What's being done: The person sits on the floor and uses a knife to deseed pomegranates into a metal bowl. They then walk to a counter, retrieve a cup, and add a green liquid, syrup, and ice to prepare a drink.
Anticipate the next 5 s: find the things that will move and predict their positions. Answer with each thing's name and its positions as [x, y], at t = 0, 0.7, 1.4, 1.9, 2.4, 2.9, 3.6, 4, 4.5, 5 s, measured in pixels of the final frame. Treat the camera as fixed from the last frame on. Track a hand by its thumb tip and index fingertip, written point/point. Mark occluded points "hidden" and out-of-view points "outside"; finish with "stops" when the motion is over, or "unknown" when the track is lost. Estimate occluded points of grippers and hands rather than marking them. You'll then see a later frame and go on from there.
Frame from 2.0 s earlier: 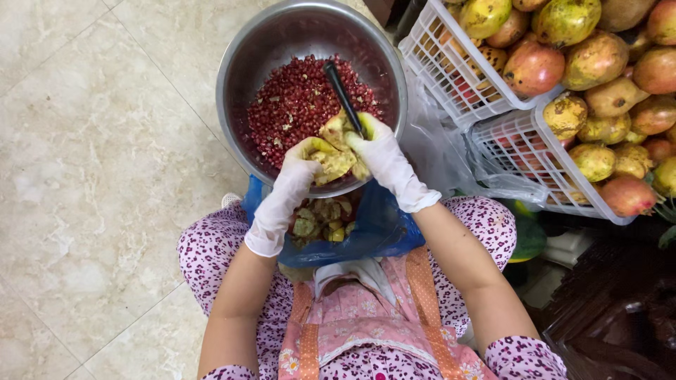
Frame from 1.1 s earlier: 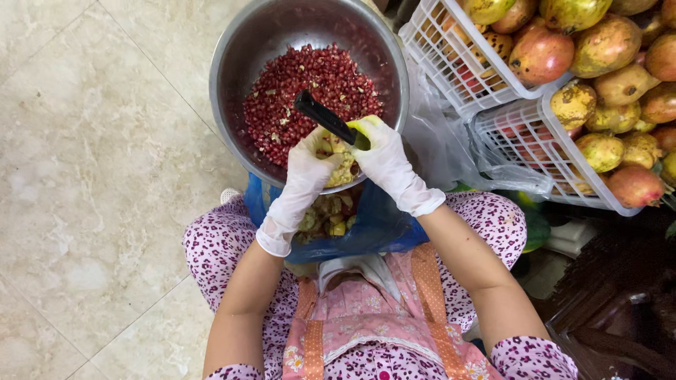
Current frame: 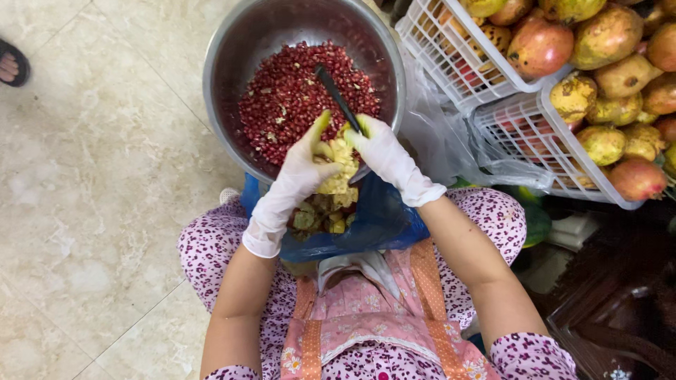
black-handled knife: [346, 112] [427, 110] [428, 142] [416, 156] [393, 140] [397, 141] [391, 147] [391, 148] [389, 149] [385, 154]
yellow pomegranate rind piece: [338, 171] [340, 214] [343, 205] [335, 231] stops
left hand: [342, 169]/[324, 113] [346, 217]/[353, 197] [345, 194]/[353, 179] [303, 162]/[301, 154] [262, 122]/[264, 117] [274, 123]/[273, 120] [274, 125]/[275, 112] [273, 120]/[275, 112] [273, 109]/[270, 106] [279, 109]/[275, 106]
right hand: [347, 133]/[346, 132] [416, 107]/[390, 106] [400, 138]/[388, 122] [397, 142]/[391, 120] [396, 145]/[384, 99] [395, 137]/[385, 103] [389, 143]/[378, 111] [386, 143]/[375, 115] [383, 144]/[372, 115] [378, 149]/[367, 121]

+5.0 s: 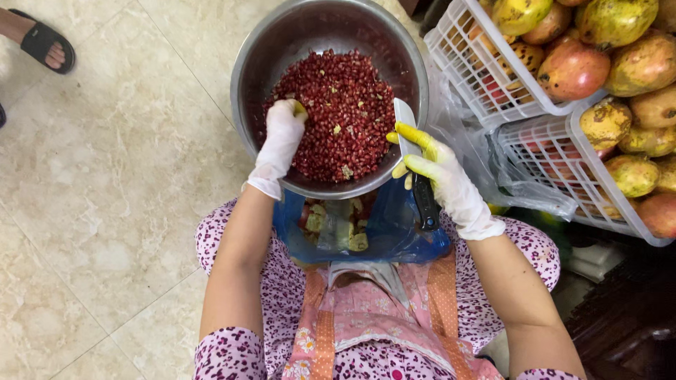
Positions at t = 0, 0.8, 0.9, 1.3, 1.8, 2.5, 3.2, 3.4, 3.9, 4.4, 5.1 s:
black-handled knife: [415, 166] [418, 168] [416, 169] [420, 168] [430, 171] [419, 177] [374, 186] [375, 180] [393, 177] [398, 170] [401, 168]
left hand: [306, 111]/[302, 108] [289, 90]/[288, 83] [300, 95]/[302, 87] [305, 96]/[305, 94] [320, 127]/[317, 123] [322, 141]/[325, 133] [326, 140]/[329, 137] [326, 138]/[330, 135] [344, 175]/[343, 169] [334, 143]/[338, 137] [339, 124]/[342, 121]
right hand: [408, 160]/[398, 129] [410, 165]/[399, 130] [409, 164]/[398, 129] [412, 163]/[401, 130] [423, 165]/[412, 132] [407, 170]/[424, 115] [367, 186]/[358, 141] [371, 178]/[365, 136] [385, 176]/[386, 132] [393, 171]/[397, 129] [393, 168]/[397, 126]

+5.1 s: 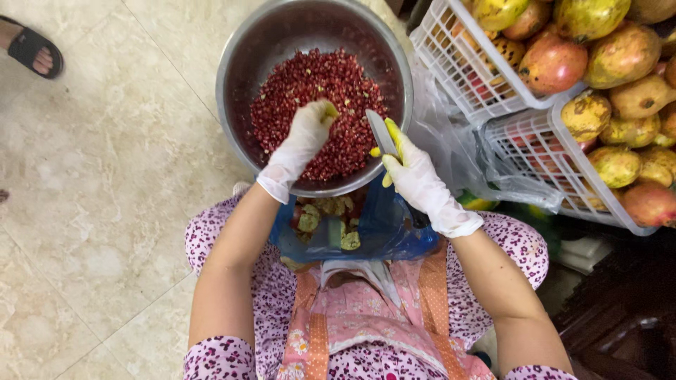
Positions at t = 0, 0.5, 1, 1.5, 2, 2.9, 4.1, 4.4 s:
black-handled knife: [392, 160] [397, 164] [408, 155] [408, 153] [404, 150] [418, 147] [392, 175] [393, 173]
left hand: [332, 121]/[335, 118] [319, 105]/[321, 100] [319, 102]/[309, 98] [346, 97]/[352, 95] [342, 97]/[344, 96] [343, 114]/[344, 117] [334, 168]/[360, 142] [321, 148]/[342, 118]
right hand: [384, 161]/[387, 120] [391, 163]/[394, 122] [399, 155]/[404, 112] [399, 153]/[403, 112] [400, 154]/[399, 112] [410, 143]/[411, 112] [383, 164]/[396, 144] [385, 161]/[395, 145]

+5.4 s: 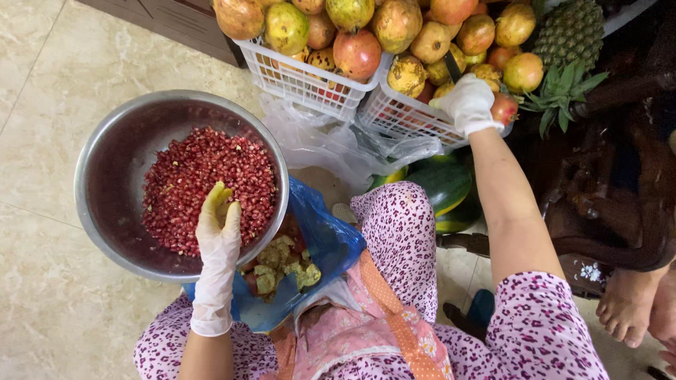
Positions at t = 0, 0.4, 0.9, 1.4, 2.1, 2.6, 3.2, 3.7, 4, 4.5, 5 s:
black-handled knife: [457, 80] [480, 77] [290, 186] [267, 201] [268, 203] [266, 194] [261, 197] [255, 187] [269, 197] [256, 194] [266, 201]
yellow-green pomegranate: [448, 98] [454, 91] [245, 184] [205, 191] [220, 196] [228, 206] [225, 200] [227, 195] [223, 201] stops
left hand: [237, 206]/[220, 186] [243, 205]/[231, 185] [207, 197]/[251, 180] [202, 202]/[190, 176] [244, 206]/[203, 178] [201, 199]/[239, 185] [234, 204]/[213, 181] [203, 196]/[218, 179] [230, 200]/[210, 181] [200, 196]/[221, 184] [212, 203]/[224, 185]
right hand: [431, 105]/[470, 85] [442, 87]/[470, 82] [259, 186]/[254, 149] [250, 200]/[230, 164] [252, 202]/[242, 180] [269, 206]/[246, 180] [261, 201]/[243, 179] [255, 195]/[233, 176] [262, 203]/[242, 175] [257, 197]/[238, 180] [264, 209]/[239, 182]

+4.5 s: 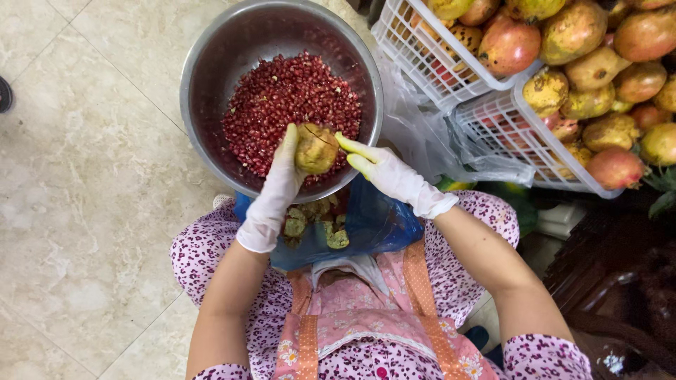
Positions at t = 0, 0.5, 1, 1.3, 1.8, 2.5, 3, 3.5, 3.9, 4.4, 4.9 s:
black-handled knife: [349, 155] [353, 166] [358, 158] [363, 167] [381, 171] [363, 177] [346, 168] [371, 173] stops
yellow-green pomegranate: [314, 149] [314, 152] [323, 155] [326, 152] [284, 136] [238, 141] stops
pomegranate top cap: hidden hidden hidden [331, 122] [349, 111] [325, 143] [314, 145] [327, 133] [328, 134] [332, 128] [332, 134]
left hand: [293, 132]/[310, 128] [304, 145]/[316, 131] [302, 136]/[332, 142] [308, 139]/[325, 135] [302, 152]/[274, 116] [317, 126]/[325, 125] [306, 136]/[312, 125] [307, 134]/[311, 122] [318, 131]/[321, 122] [331, 137]/[324, 122] [324, 132]/[322, 126]
right hand: [348, 159]/[337, 134] [349, 173]/[336, 135] [347, 163]/[342, 135] [349, 139]/[340, 144] [371, 120]/[364, 140] [342, 156]/[340, 169] [332, 159]/[325, 139] [349, 140]/[336, 131] [348, 137]/[331, 131] [353, 131]/[335, 125] [353, 135]/[338, 124]

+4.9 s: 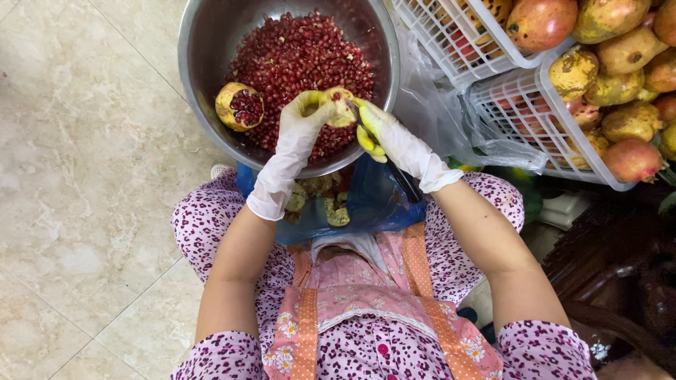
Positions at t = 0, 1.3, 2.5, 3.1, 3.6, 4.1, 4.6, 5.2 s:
black-handled knife: [382, 151] [375, 151] [385, 145] [377, 154] [369, 159] [347, 164] [342, 157] [343, 149]
yellow-green pomegranate: [240, 107] [240, 107] [248, 108] [266, 105] [298, 115] [279, 118] [284, 121] [286, 119]
pomegranate top cap: [339, 107] [315, 104] [291, 204] stops
left hand: [332, 105]/[330, 98] [309, 100]/[308, 102] [269, 119]/[236, 91] [286, 115]/[251, 93] [303, 117]/[300, 95] [254, 89]/[273, 86] [259, 95]/[276, 93] [262, 94]/[278, 91]
right hand: [364, 109]/[348, 97] [351, 127]/[340, 106] [359, 121]/[354, 102] [350, 127]/[344, 107] [340, 149]/[346, 120] [327, 148]/[331, 121] [321, 146]/[323, 120] [326, 142]/[322, 117]

